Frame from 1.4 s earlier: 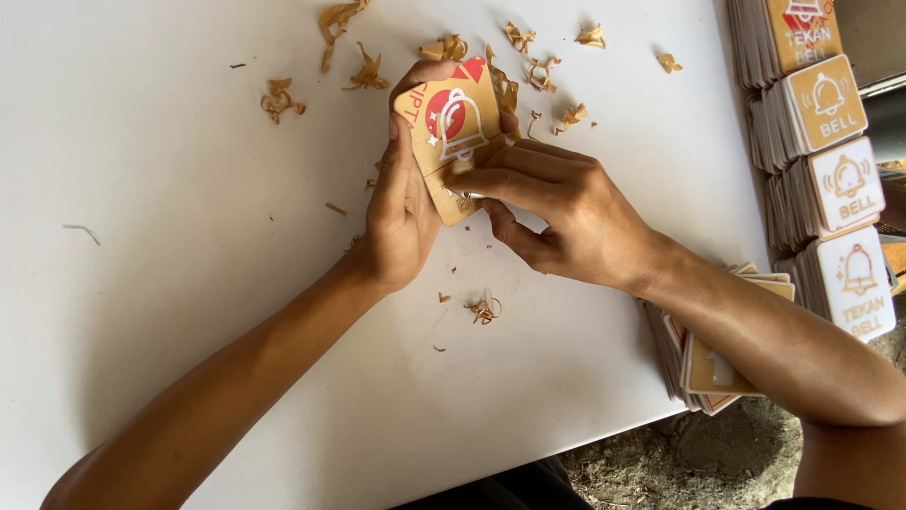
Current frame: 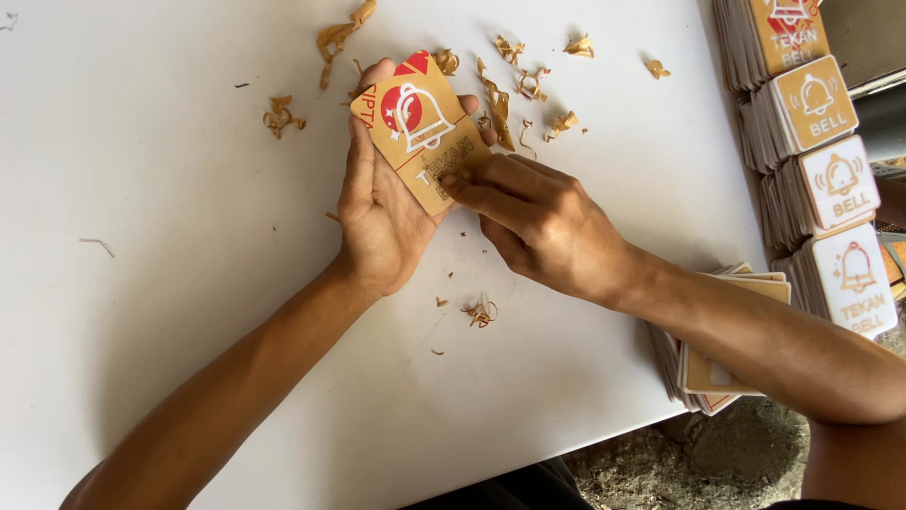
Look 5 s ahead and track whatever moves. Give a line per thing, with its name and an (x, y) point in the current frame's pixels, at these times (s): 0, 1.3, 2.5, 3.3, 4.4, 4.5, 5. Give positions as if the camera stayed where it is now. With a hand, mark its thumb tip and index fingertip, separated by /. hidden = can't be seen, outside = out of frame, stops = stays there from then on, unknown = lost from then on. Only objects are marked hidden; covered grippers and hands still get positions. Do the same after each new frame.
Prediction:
tan and red TEKAN BELL sign: (422, 132) (451, 120) (450, 96) (443, 102) (447, 98) stops
left hand: (354, 115)/(397, 58) (374, 92)/(428, 36) (379, 62)/(429, 6) (358, 73)/(423, 19) (364, 75)/(424, 24) (365, 76)/(424, 23) (372, 78)/(435, 30)
right hand: (484, 200)/(452, 191) (510, 195)/(473, 182) (563, 128)/(552, 73) (510, 163)/(483, 150) stops

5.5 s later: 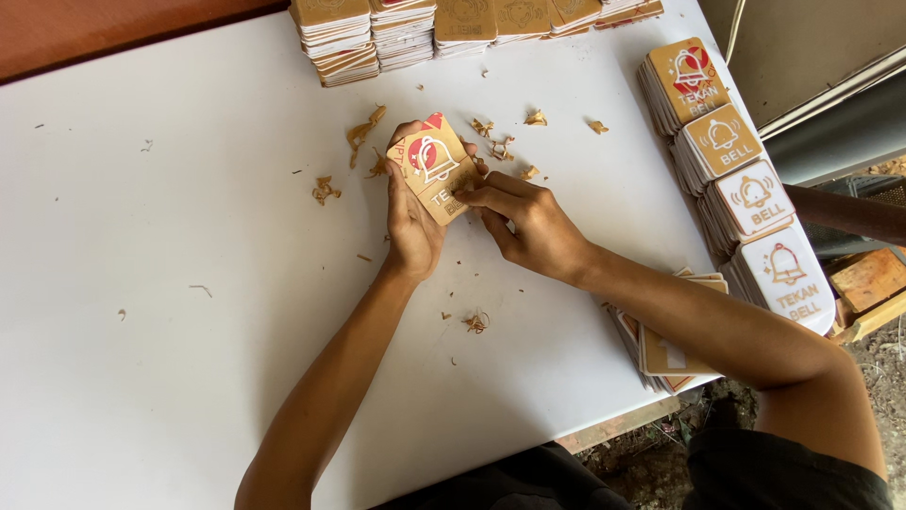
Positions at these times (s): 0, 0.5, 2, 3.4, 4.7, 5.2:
tan and red TEKAN BELL sign: (435, 169) (437, 170) (422, 168) stops
left hand: (379, 159)/(425, 122) (383, 159)/(424, 123) (360, 160)/(392, 117) (346, 174)/(380, 125) (355, 175)/(388, 132) (361, 180)/(393, 132)
right hand: (480, 206)/(461, 206) (480, 204)/(452, 192) (492, 198)/(455, 170) (482, 196)/(464, 196) (476, 197)/(459, 189) (476, 192)/(460, 180)

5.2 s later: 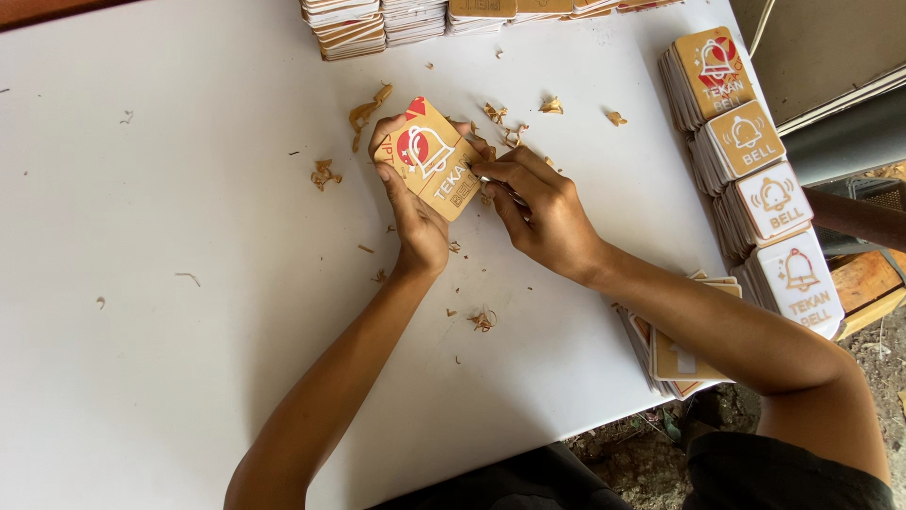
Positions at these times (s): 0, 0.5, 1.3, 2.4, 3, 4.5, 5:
thin metal picking tool: hidden hidden (487, 189) (536, 205) (499, 198) hidden hidden
left hand: (368, 167)/(404, 115) (373, 160)/(382, 108) (375, 158)/(390, 108) (345, 159)/(387, 110) (347, 161)/(390, 110) (364, 166)/(426, 126) (357, 159)/(417, 117)
right hand: (490, 184)/(474, 170) (490, 183)/(471, 170) (487, 189)/(467, 176) (508, 181)/(480, 167) (490, 199)/(463, 184) (472, 223)/(455, 222) (471, 223)/(452, 224)

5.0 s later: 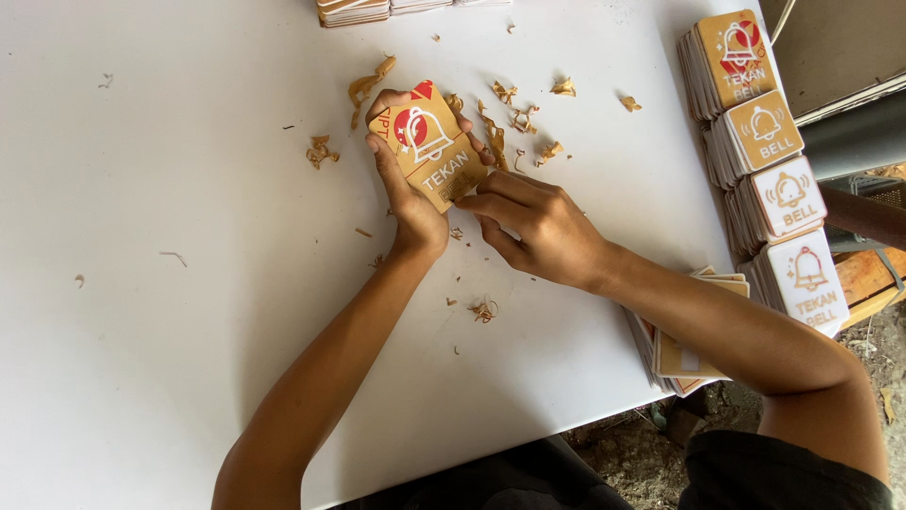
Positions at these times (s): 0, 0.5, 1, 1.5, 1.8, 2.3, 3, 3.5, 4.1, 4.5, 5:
thin metal picking tool: hidden hidden hidden hidden hidden hidden hidden hidden (476, 191) (525, 150) hidden
left hand: (358, 136)/(424, 93) (366, 131)/(389, 83) (335, 138)/(402, 91) (348, 142)/(402, 95) (353, 149)/(405, 101) (358, 148)/(415, 101) (346, 140)/(395, 92) (350, 146)/(402, 98) (349, 143)/(405, 98) (354, 139)/(399, 98) (341, 141)/(383, 92)
right hand: (478, 210)/(458, 210) (495, 194)/(464, 181) (502, 192)/(473, 180) (485, 202)/(465, 201) (481, 205)/(463, 204) (483, 198)/(456, 196) (493, 190)/(473, 190) (491, 195)/(472, 193) (487, 193)/(459, 181) (536, 153)/(514, 112) (495, 186)/(470, 178)

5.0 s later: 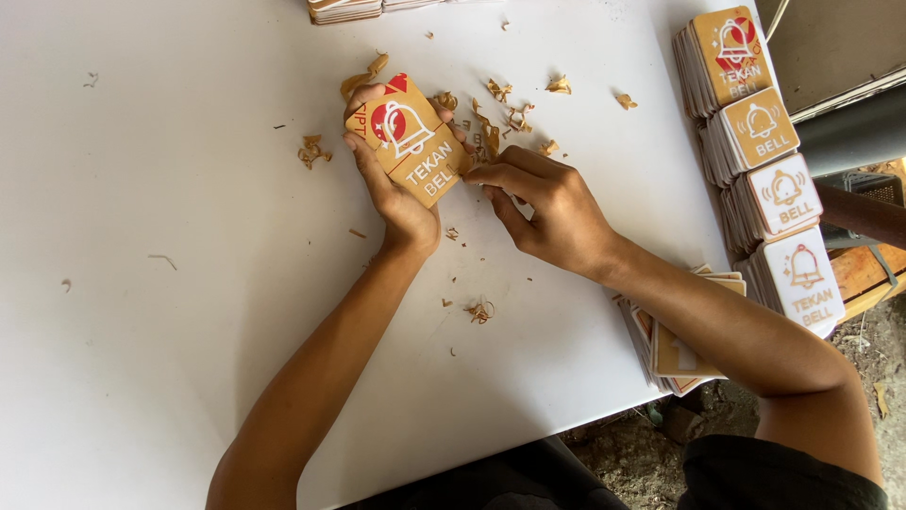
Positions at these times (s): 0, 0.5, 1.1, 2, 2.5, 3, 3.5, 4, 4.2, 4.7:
tan and red TEKAN BELL sign: (409, 140) (408, 140) (413, 143) (407, 143) (408, 143) (409, 143) (421, 147) (450, 164) (450, 175) (452, 187)
thin metal picking tool: hidden hidden hidden hidden hidden (506, 171) (549, 150) (539, 171) (506, 170) (532, 114)
left hand: (332, 140)/(375, 90) (334, 140)/(390, 93) (336, 139)/(398, 95) (331, 143)/(387, 95) (327, 142)/(394, 97) (349, 139)/(386, 100) (333, 152)/(397, 84) (398, 146)/(418, 93) (411, 128)/(434, 84) (403, 146)/(441, 95)
right hand: (490, 184)/(465, 177) (485, 184)/(461, 181) (482, 187)/(458, 183) (488, 190)/(467, 187) (488, 190)/(464, 188) (514, 177)/(481, 157) (535, 143)/(519, 121) (498, 180)/(483, 175) (506, 174)/(483, 161) (487, 142)/(531, 146)

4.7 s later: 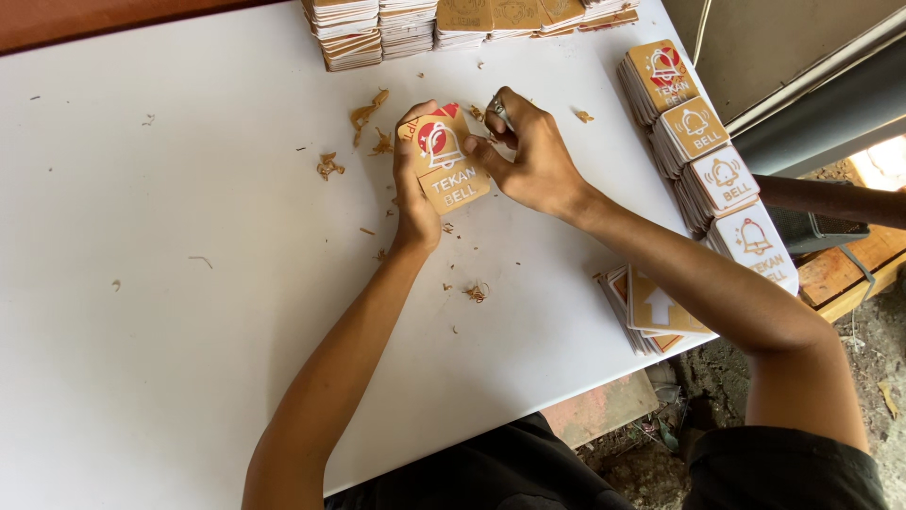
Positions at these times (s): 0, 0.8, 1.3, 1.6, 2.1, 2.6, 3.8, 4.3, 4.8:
tan and red TEKAN BELL sign: (444, 159) (705, 134) (679, 53) (671, 62) (658, 69) stops
thin metal picking tool: (503, 113) (663, 148) (671, 25) (664, 28) hidden hidden (565, 185) (503, 138) hidden
brown paper-covered TEKAN BELL sign: hidden hidden outside outside outside outside (460, 211) (427, 192) (422, 198)
left hand: (405, 141)/(432, 106) (536, 234)/(553, 170) (441, 222)/(452, 195) (442, 227)/(453, 203) (448, 227)/(460, 204) (444, 227)/(457, 207) (438, 198)/(460, 154) (399, 170)/(402, 124) (382, 183)/(405, 146)
right hand: (470, 139)/(505, 138) (625, 194)/(631, 183) (625, 98)/(676, 63) (631, 111)/(669, 58) (597, 10)/outside outside/(597, 2) (502, 203)/(532, 227) (512, 168)/(496, 157) (456, 198)/(447, 192)

